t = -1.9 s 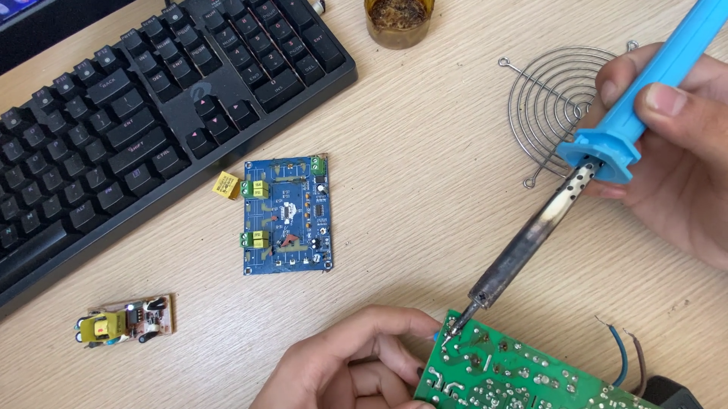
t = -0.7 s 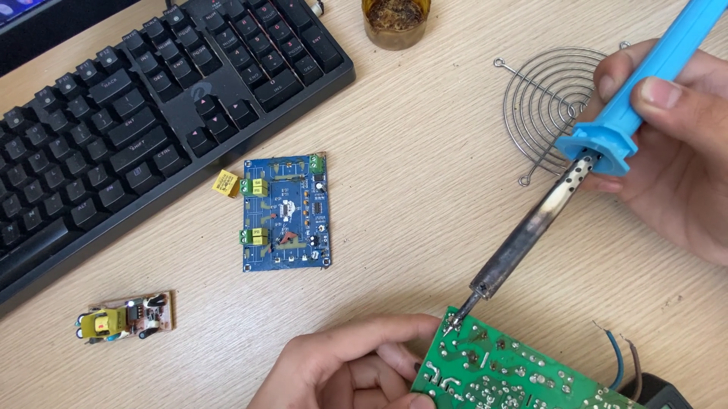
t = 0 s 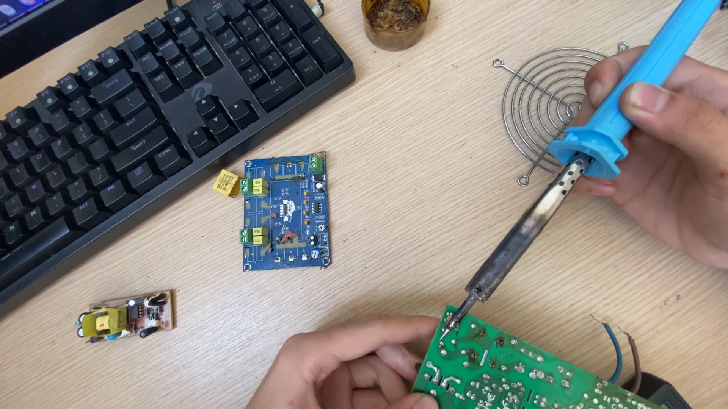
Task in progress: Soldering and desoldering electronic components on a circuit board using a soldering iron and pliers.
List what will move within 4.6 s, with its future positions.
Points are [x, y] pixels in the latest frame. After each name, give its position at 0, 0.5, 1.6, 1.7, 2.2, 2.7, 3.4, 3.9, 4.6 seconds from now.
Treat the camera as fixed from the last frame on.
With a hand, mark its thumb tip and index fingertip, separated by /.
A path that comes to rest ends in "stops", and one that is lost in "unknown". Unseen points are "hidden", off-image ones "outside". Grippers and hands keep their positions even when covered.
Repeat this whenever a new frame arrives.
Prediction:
blue-handled soldering iron: [576, 169] [577, 157] [579, 152] [580, 152] [599, 149] [592, 147] [599, 131] [601, 150] [580, 142]
large green circuit board: [526, 373] [533, 372] [546, 392] [547, 392] [545, 385] [547, 388] [553, 396] [551, 383] [542, 386]
left hand: outside/[444, 323] [443, 407]/[443, 315] outside/[443, 314] [445, 407]/[443, 312] [444, 404]/[440, 351] [441, 408]/[443, 358] outside/[450, 356] [448, 398]/[438, 349] [448, 395]/[433, 350]
right hand: [627, 93]/[589, 102] [623, 90]/[583, 98] [635, 88]/[595, 94] [632, 88]/[596, 95] [667, 76]/[626, 80] [655, 73]/[616, 77] [649, 50]/[615, 75] [669, 65]/[629, 82] [621, 70]/[602, 92]

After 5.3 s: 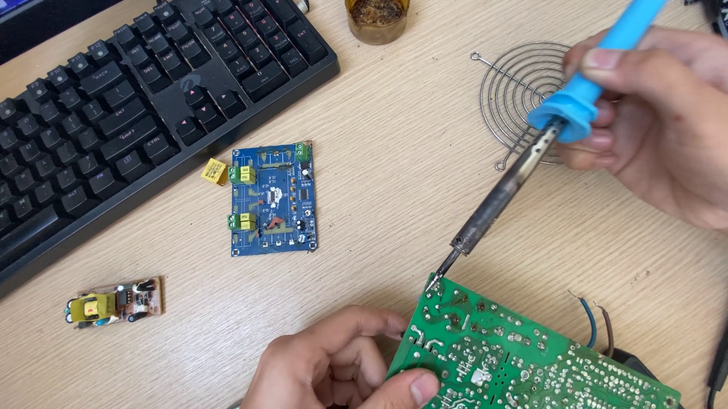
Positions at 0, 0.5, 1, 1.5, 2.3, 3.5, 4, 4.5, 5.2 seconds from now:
blue-handled soldering iron: [551, 132] [568, 129] [522, 140] [531, 140] [551, 136] [550, 135] [559, 143] [558, 138] [555, 143]
left hand: [433, 376]/[418, 332] [434, 375]/[418, 334] [431, 372]/[420, 338] [430, 370]/[417, 333] [428, 373]/[417, 333] [436, 377]/[421, 334] [434, 375]/[420, 335] [435, 383]/[430, 290] [433, 382]/[430, 288]
right hand: [594, 54]/[577, 80] [608, 57]/[608, 92] [536, 82]/[556, 108] [554, 80]/[575, 112] [589, 56]/[566, 79] [591, 65]/[571, 82] [603, 71]/[586, 85] [598, 72]/[578, 89] [592, 78]/[584, 105]

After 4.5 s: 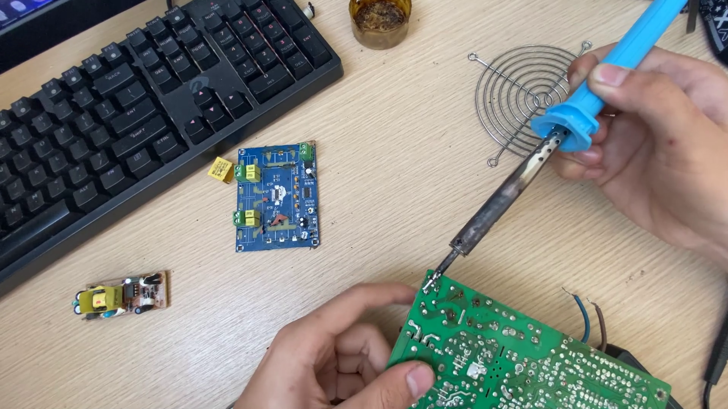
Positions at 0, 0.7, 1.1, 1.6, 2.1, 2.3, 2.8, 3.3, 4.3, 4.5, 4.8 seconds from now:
right hand: [591, 76]/[572, 93] [585, 82]/[578, 108] [583, 83]/[572, 106] [581, 84]/[566, 99] stops

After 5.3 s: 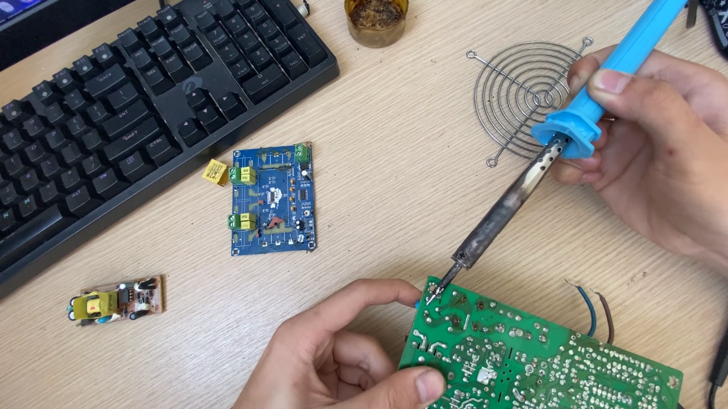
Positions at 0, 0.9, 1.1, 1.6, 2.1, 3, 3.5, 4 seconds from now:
blue-handled soldering iron: [556, 147] [560, 147] [560, 146] [575, 144] [570, 148] [573, 163] [684, 39] [689, 49]
large green circuit board: [536, 362] [536, 361] [538, 358] [541, 354] [542, 354] [545, 376] [412, 351] hidden
left hand: [440, 379]/[429, 294] [440, 376]/[433, 306] [440, 366]/[452, 344] [442, 365]/[439, 324] [446, 369]/[447, 324] [431, 394]/[450, 369] outside/[405, 364] unknown
right hand: [591, 81]/[572, 95] [603, 79]/[578, 86] [604, 79]/[579, 86] [630, 72]/[598, 79] [621, 76]/[589, 86] [620, 86]/[586, 93] outside outside

